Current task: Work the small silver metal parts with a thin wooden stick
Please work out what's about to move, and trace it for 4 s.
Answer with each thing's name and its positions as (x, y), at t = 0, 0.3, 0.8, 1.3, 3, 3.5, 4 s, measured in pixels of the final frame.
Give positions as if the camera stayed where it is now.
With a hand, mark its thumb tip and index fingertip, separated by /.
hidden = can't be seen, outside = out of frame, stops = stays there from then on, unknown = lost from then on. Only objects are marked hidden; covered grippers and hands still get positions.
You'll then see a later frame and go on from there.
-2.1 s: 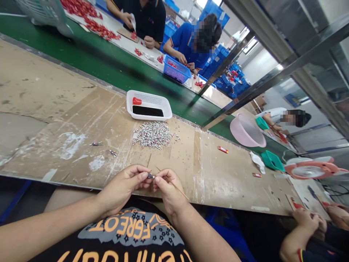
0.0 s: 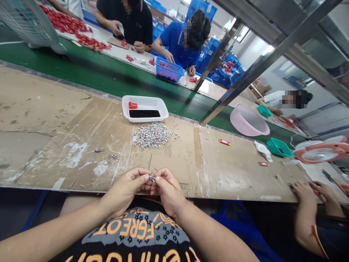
thin wooden stick: (173, 186) (168, 184) (165, 194) (166, 197) (214, 199) (232, 199) (223, 199)
small silver metal part: (153, 178) (152, 180) (150, 184) (149, 185) hidden hidden hidden
right hand: (156, 177)/(157, 178) (154, 181)/(156, 181) (149, 187)/(152, 184) (149, 188)/(152, 185) (208, 178)/(202, 174) (228, 184)/(227, 181) (221, 185)/(221, 181)

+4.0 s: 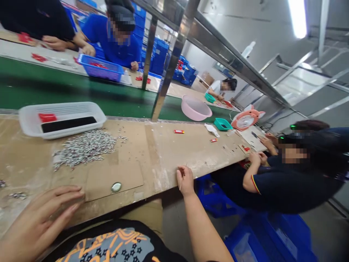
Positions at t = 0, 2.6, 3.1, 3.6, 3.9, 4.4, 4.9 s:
thin wooden stick: (181, 183) (176, 179) (176, 181) (178, 183) (179, 182) (147, 138) (137, 135)
white plastic basket with phone and red item: (63, 119) (63, 119) (95, 118) (119, 117) (129, 119) (130, 120) (121, 117)
pile of small silver parts: (85, 148) (85, 148) (85, 148) (85, 148) (85, 148) (96, 145) (112, 144)
left hand: (64, 214)/(79, 199) (58, 150)/(60, 136) unknown
right hand: (178, 171)/(178, 167) (176, 169)/(175, 167) (175, 170)/(175, 169) (177, 171)/(175, 169) (176, 171)/(176, 169) (147, 132)/(143, 126) (134, 127)/(132, 126)

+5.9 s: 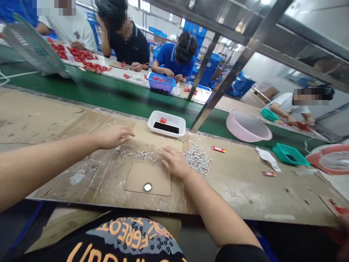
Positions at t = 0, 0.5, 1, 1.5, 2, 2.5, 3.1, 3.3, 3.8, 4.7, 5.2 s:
thin wooden stick: (169, 167) (130, 158) (176, 164) (145, 166) (189, 167) (176, 173) (196, 169) (184, 167) (159, 168) (174, 168) (209, 176)
pile of small silver parts: (196, 159) (196, 159) (197, 154) (191, 159) (194, 159) (195, 155) (190, 152) (200, 152) stops
left hand: (133, 137)/(135, 135) (90, 140)/(96, 137) (107, 175)/(115, 161) (126, 190)/(135, 174) (131, 190)/(141, 176) (131, 190)/(142, 179) (132, 189)/(143, 179) (134, 190)/(143, 178) (132, 190)/(143, 179) (142, 188)/(153, 178) (161, 186)/(169, 176)
right hand: (163, 161)/(161, 155) (121, 158)/(121, 158) (170, 157)/(169, 158) (138, 162)/(136, 161) (181, 159)/(178, 159) (168, 167)/(167, 166) (189, 164)/(187, 160) (177, 159)/(175, 155) (151, 166)/(149, 166) (167, 160)/(167, 159) (200, 170)/(203, 156)

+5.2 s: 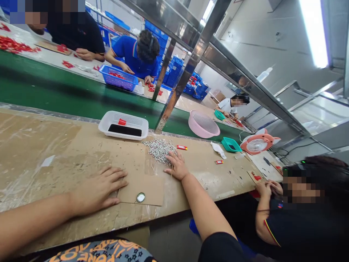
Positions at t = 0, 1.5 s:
thin wooden stick: (172, 173) (31, 197)
pile of small silver parts: (161, 150) (135, 161)
left hand: (116, 198)/(127, 184) outside
right hand: (163, 169)/(165, 156) outside

